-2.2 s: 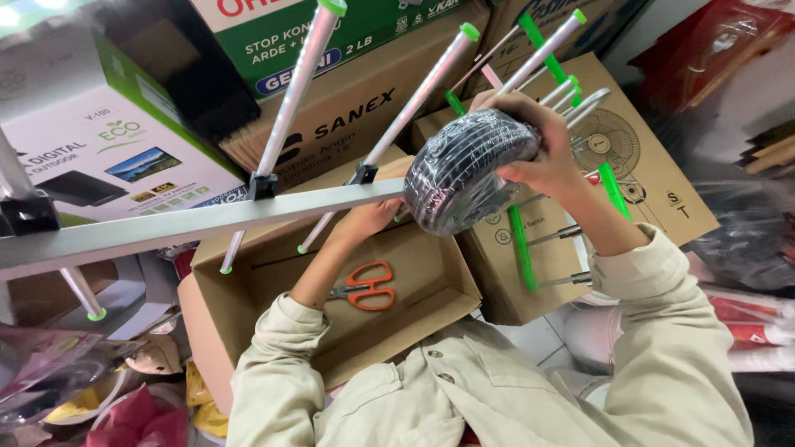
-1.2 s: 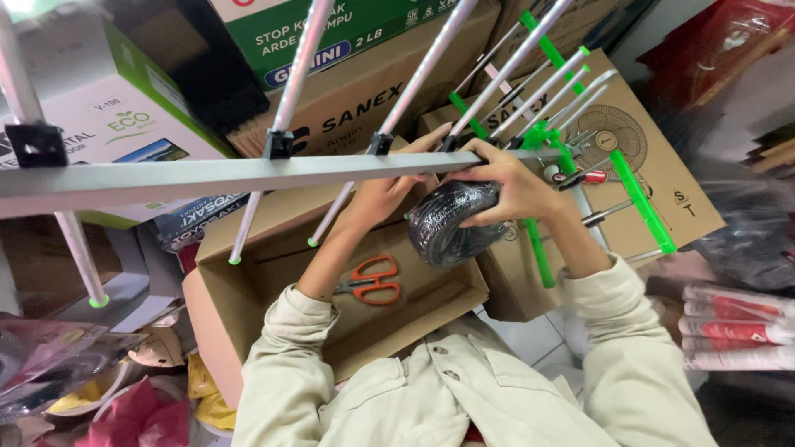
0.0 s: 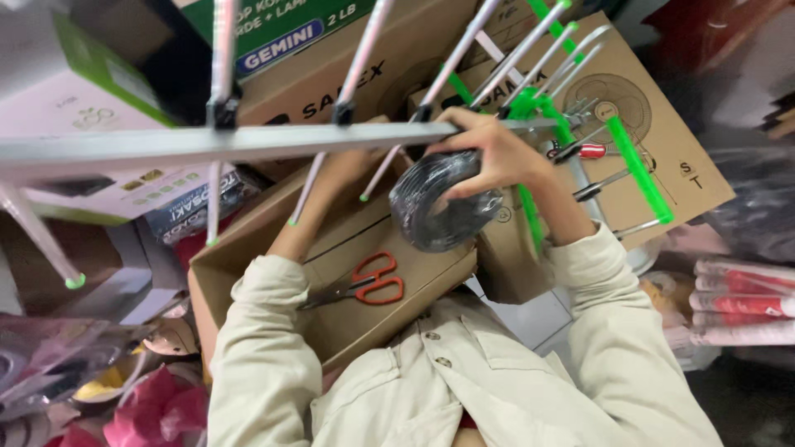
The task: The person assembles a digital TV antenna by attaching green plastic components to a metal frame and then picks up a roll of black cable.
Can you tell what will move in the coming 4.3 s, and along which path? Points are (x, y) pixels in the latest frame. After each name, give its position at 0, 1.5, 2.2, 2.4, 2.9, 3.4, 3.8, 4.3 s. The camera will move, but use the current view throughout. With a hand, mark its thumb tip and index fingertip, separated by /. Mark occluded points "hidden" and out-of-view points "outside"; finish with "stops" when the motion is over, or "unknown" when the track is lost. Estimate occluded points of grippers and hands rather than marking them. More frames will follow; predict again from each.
silver TV antenna with green plastic parts: (416, 133) (415, 178) (413, 197) (420, 195) (424, 193) (475, 188) (509, 76) (515, 66)
plastic-wrapped roll of black cable: (443, 201) (534, 175) stops
left hand: (393, 149)/(395, 141) (432, 196)/(432, 165) (437, 188)/(443, 173) (438, 189)/(446, 173) (443, 189)/(447, 174) (482, 161)/(482, 149) (504, 116)/(506, 103) (491, 114)/(505, 83)
right hand: (449, 202)/(429, 155) (538, 174)/(541, 153) (458, 207)/(450, 211) (462, 204)/(455, 209) (463, 205)/(455, 210) (471, 199)/(462, 205) (469, 160)/(462, 162) (526, 76)/(538, 57)

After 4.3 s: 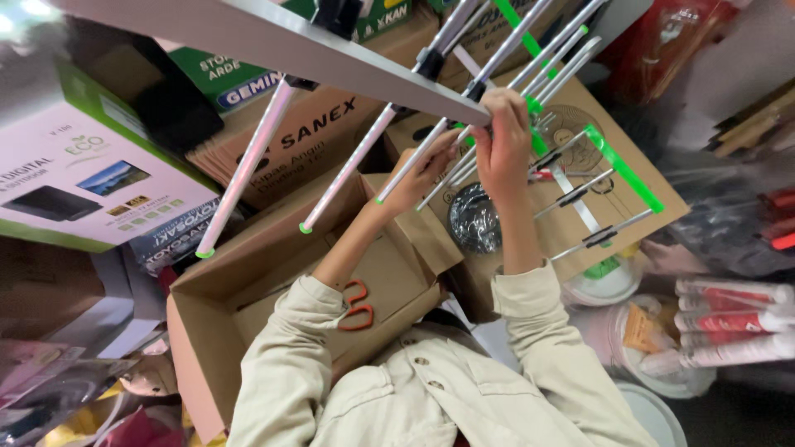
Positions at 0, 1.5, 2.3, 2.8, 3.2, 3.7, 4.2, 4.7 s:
silver TV antenna with green plastic parts: (466, 112) (564, 25) (699, 23) (754, 20) (714, 69) (646, 69) (603, 57) (609, 41)
plastic-wrapped roll of black cable: (477, 219) (488, 217) (495, 241) (572, 229) (774, 54) (692, 32) (624, 31) (632, 27)
left hand: (451, 155)/(462, 127) outside outside outside outside outside outside (601, 84)/outside
right hand: (473, 120)/(481, 103) (482, 190)/(512, 153) (504, 238)/(520, 213) (587, 246)/(631, 203) outside (731, 40)/outside (656, 52)/outside (648, 58)/outside

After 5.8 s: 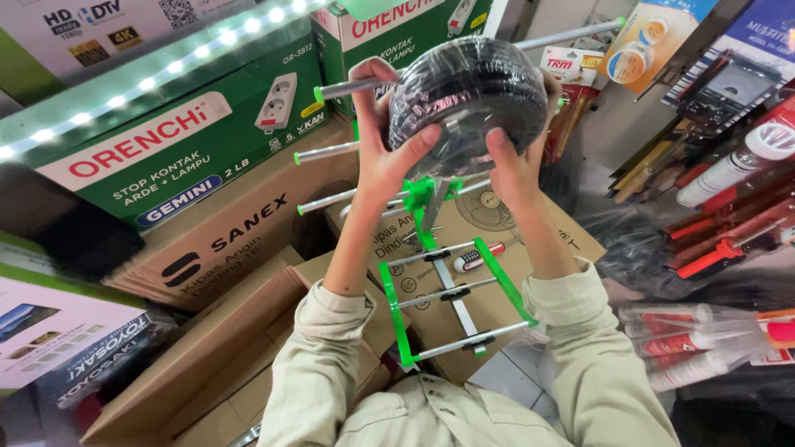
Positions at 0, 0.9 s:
plastic-wrapped roll of black cable: (467, 107) (475, 138)
left hand: (435, 135)/(386, 70) (372, 105)/(444, 58)
right hand: (494, 139)/(538, 72) (503, 162)/(543, 94)

